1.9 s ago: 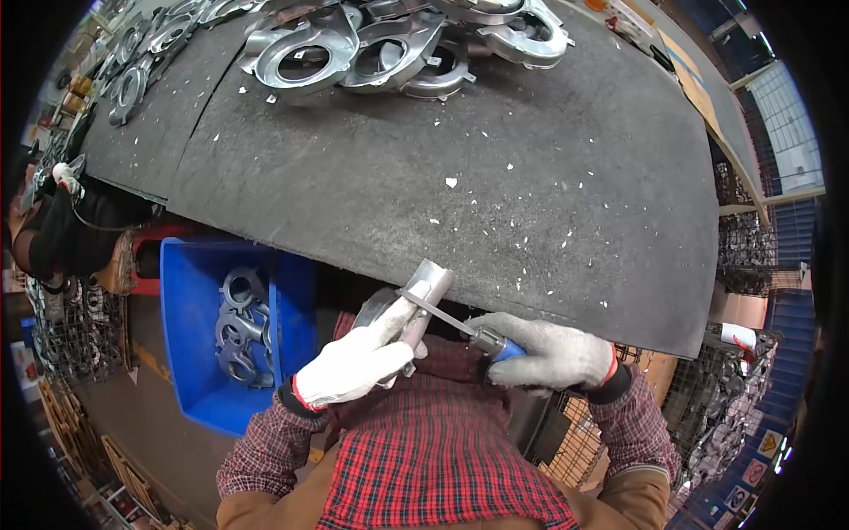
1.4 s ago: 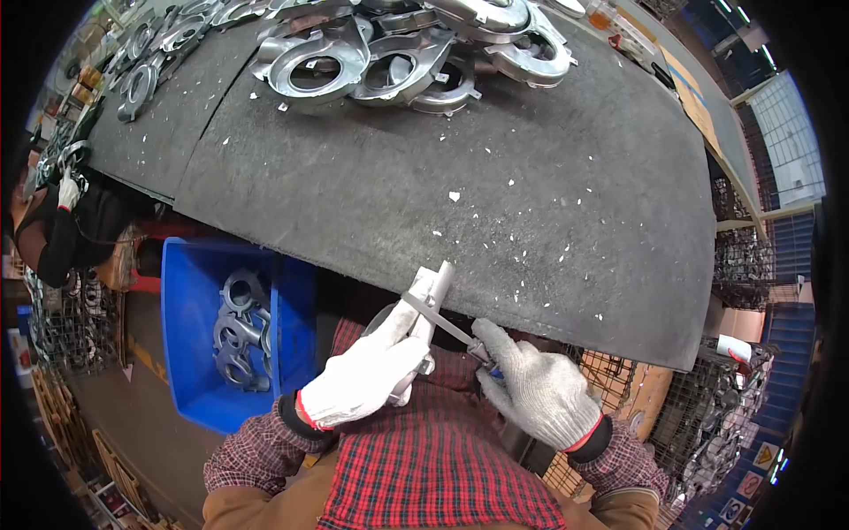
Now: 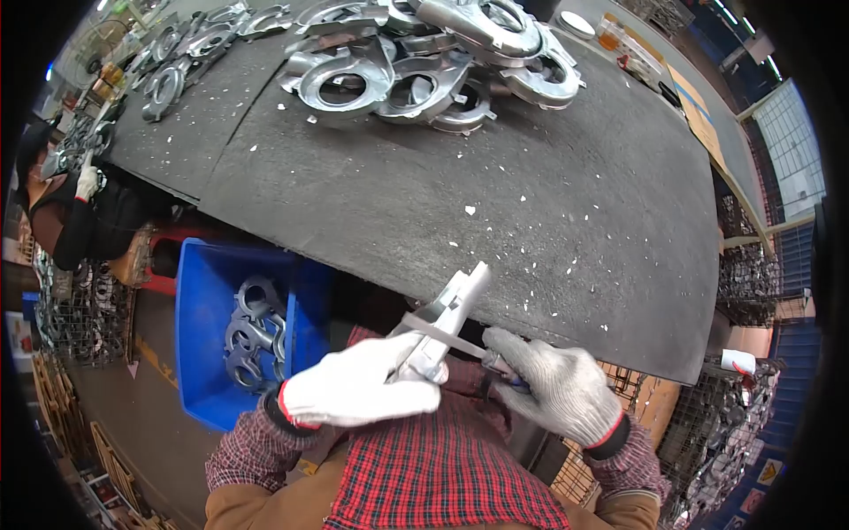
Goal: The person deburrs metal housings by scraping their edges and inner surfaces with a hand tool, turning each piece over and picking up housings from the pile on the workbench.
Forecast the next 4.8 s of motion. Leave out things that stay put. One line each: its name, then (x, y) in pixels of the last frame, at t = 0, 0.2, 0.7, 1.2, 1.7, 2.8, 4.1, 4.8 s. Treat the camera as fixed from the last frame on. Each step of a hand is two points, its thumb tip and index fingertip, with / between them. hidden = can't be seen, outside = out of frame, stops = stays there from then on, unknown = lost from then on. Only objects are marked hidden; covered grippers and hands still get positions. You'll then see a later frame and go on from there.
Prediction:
blue-handled filing tool: (491, 359) (507, 357) (536, 363) (541, 327) (535, 327) (530, 322) (551, 294) (538, 320)
silver metal housing: (434, 329) (453, 314) (480, 255) (475, 233) (470, 220) (482, 228) (492, 244) (437, 196)
left hand: (440, 395)/(438, 355) (453, 400)/(450, 360) (466, 368)/(487, 285) (493, 320)/(485, 233) (487, 309)/(475, 223) (489, 301)/(493, 257) (484, 302)/(488, 277) (469, 300)/(486, 233)
right hand: (500, 384)/(493, 328) (528, 384)/(511, 331) (539, 400)/(529, 337) (535, 363)/(542, 293) (531, 363)/(538, 296) (525, 355)/(535, 291) (548, 334)/(555, 274) (531, 358)/(539, 289)

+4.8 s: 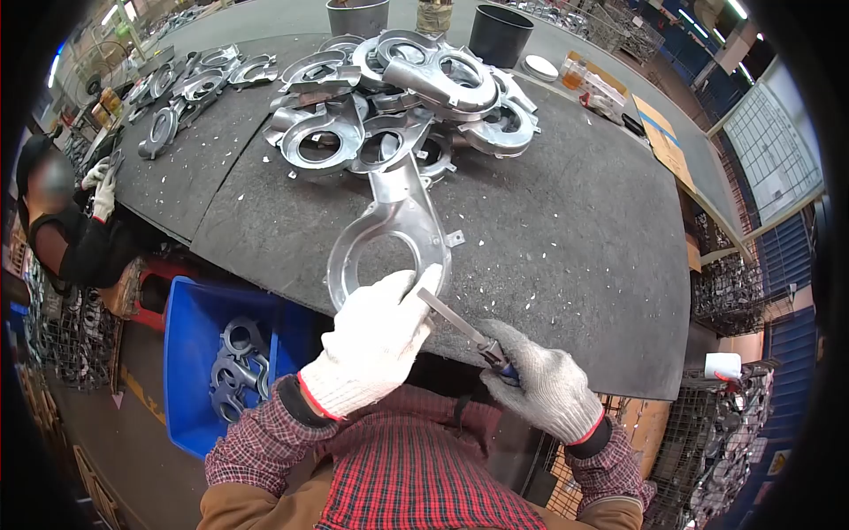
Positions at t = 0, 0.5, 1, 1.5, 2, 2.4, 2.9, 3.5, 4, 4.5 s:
blue-handled filing tool: (488, 348) (474, 346) (508, 319) (522, 324) (538, 313) (524, 341) (506, 371) (520, 332) (506, 330) (501, 334)
silver metal housing: (393, 245) (404, 265) (449, 289) (453, 297) (460, 296) (474, 295) (459, 269) (437, 260) (455, 269) (459, 283)
left hand: (423, 333)/(434, 275) (429, 335)/(429, 285) (452, 351)/(460, 309) (443, 391)/(455, 327) (442, 368)/(461, 318) (462, 354)/(481, 310) (449, 368)/(472, 302) (460, 305)/(459, 272) (451, 330)/(463, 310) (452, 326)/(465, 315)
right hand: (484, 383)/(487, 322) (472, 373)/(477, 320) (508, 348)/(519, 294) (526, 359)/(533, 305) (537, 346)/(548, 290) (525, 377)/(530, 321) (509, 412)/(497, 349) (501, 374)/(511, 305) (501, 361)/(517, 299) (513, 371)/(517, 316)

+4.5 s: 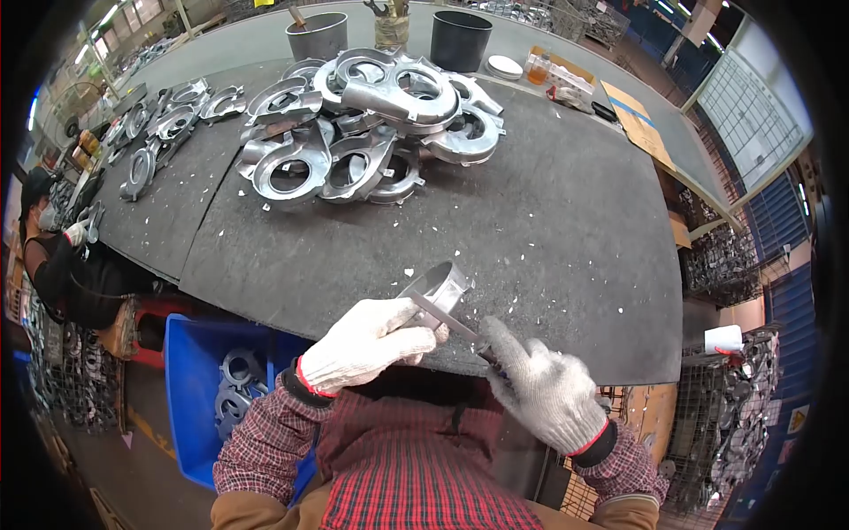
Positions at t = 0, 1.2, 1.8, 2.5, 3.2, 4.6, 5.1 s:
blue-handled filing tool: (480, 343) (478, 342) (477, 381) (461, 365) (457, 339) (474, 359) (457, 367)
silver metal housing: (431, 298) (423, 313) (428, 321) (390, 305) (409, 323) (419, 322) (419, 326)
left hand: (428, 341)/(441, 329) (424, 355)/(432, 333) (419, 388)/(436, 346) (412, 340)/(415, 304) (414, 321)/(420, 287) (416, 390)/(440, 321) (399, 402)/(428, 314)
right hand: (497, 378)/(493, 324) (485, 371)/(480, 314) (486, 421)/(467, 359) (464, 394)/(459, 335) (451, 374)/(459, 313) (485, 383)/(471, 329) (473, 392)/(457, 341)

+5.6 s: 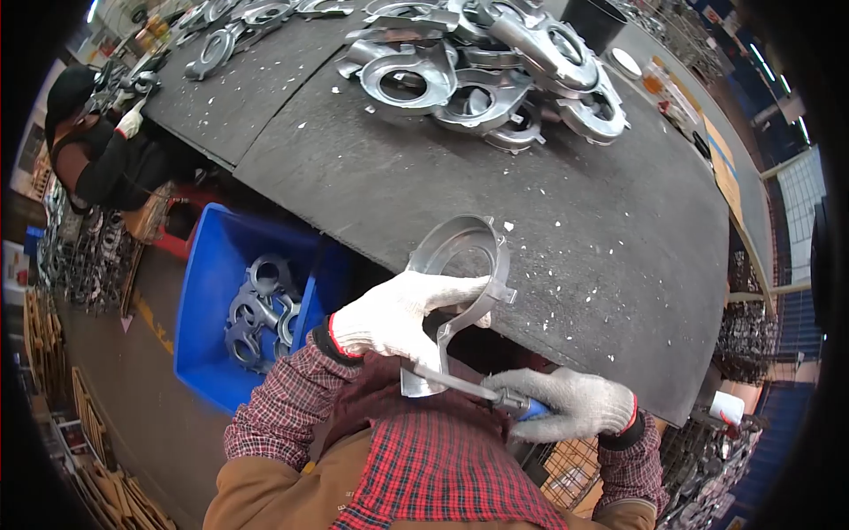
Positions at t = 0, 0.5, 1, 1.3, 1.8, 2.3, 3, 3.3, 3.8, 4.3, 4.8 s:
blue-handled filing tool: (504, 399) (587, 307) (646, 323) (638, 313) (549, 350) (533, 347) (506, 310) (517, 290) (534, 292) (567, 274) (588, 301)
silver metal housing: (459, 285) (352, 299) (263, 309) stops
silver metal housing: (409, 79) (409, 79) (490, 91) (514, 271) (494, 270) (493, 271) (487, 265) (495, 268) (520, 267) (533, 260) (535, 264)
left hand: (435, 379)/(485, 286) (387, 235)/(372, 178) (454, 163)/(445, 156) (460, 285)/(466, 276) (460, 227)/(492, 220) (460, 231)/(491, 226) (438, 216)/(456, 205) (443, 241)/(460, 233) (456, 293)/(477, 271) (515, 322)/(528, 306) (510, 325)/(532, 310)
right hand: (516, 437)/(488, 378) (573, 336)/(580, 305) (627, 341)/(656, 303) (630, 346)/(652, 296) (568, 398)/(564, 345) (545, 390)/(540, 335) (520, 329)/(506, 277) (530, 326)/(521, 271) (551, 328)/(543, 270) (587, 315)/(577, 263) (605, 347)/(601, 296)

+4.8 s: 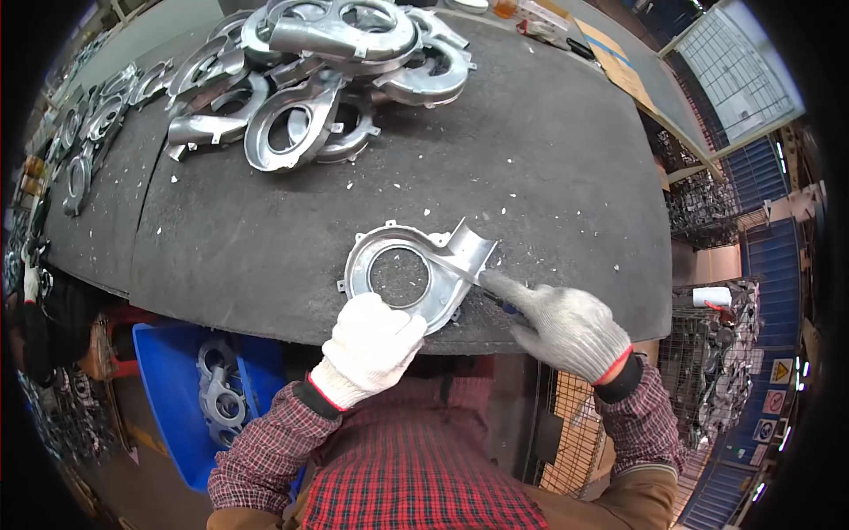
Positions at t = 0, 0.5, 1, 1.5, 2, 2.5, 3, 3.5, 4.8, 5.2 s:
blue-handled filing tool: (486, 286) (430, 309) (451, 344) (467, 274) (450, 303) (481, 375) (434, 368) (446, 358) (429, 388) (428, 407)
silver metal housing: (407, 276) (404, 243) (396, 248) (452, 194) (430, 213) (426, 270) (367, 388) stops
left hand: (413, 344)/(425, 323) (347, 256)/(353, 266) (324, 263)/(334, 276) (422, 214)/(435, 173) (396, 242)/(393, 209) (409, 269)/(423, 257) (382, 410)/(374, 356) (370, 392)/(364, 352) (374, 381)/(365, 339) (370, 393)/(364, 349)
right hand: (526, 326)/(499, 275) (446, 358)/(439, 291) (490, 355)/(412, 357) (484, 322)/(482, 246) (476, 332)/(460, 269) (496, 417)/(472, 345) (448, 397)/(429, 343) (457, 382)/(443, 331) (442, 413)/(428, 362) (441, 438)/(414, 385)

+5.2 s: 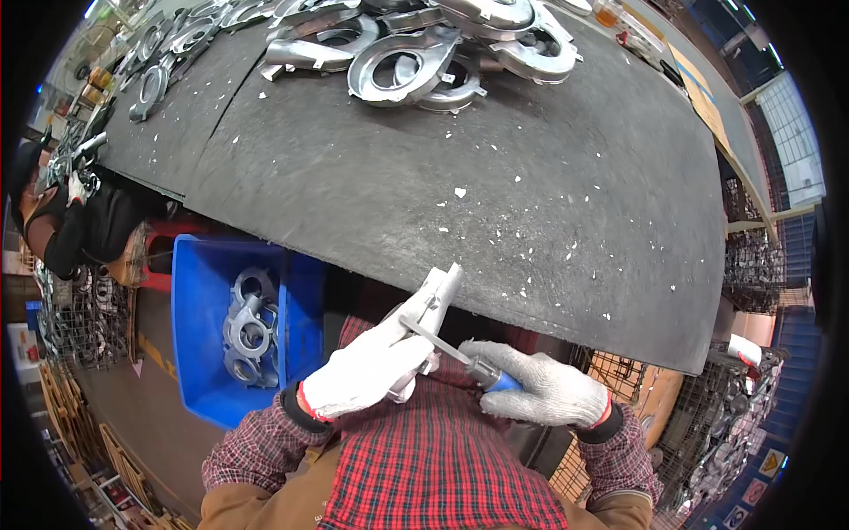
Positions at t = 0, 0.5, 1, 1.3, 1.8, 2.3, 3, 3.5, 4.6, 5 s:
blue-handled filing tool: (480, 370) (494, 368) (523, 371) (532, 362) (539, 308) (533, 324) (530, 326) (547, 302) (539, 329) (533, 328)
silver metal housing: (421, 329) (431, 329) (491, 304) (451, 236) (474, 196) (477, 207) (473, 213) (486, 218) (472, 227) (473, 230)
left hand: (432, 335)/(430, 294) (439, 413)/(440, 337) (460, 422)/(480, 335) (469, 366)/(487, 255) (499, 278)/(496, 222) (495, 284)/(492, 228) (483, 290)/(485, 226) (472, 284)/(484, 262) (478, 293)/(482, 249) (474, 298)/(480, 255)
right hand: (485, 404)/(470, 345) (515, 386)/(497, 331) (550, 395)/(537, 341) (534, 402)/(520, 332) (523, 351)/(541, 267) (521, 361)/(540, 285) (521, 363)/(533, 292) (548, 333)/(553, 267) (531, 372)/(532, 287) (526, 375)/(519, 294)

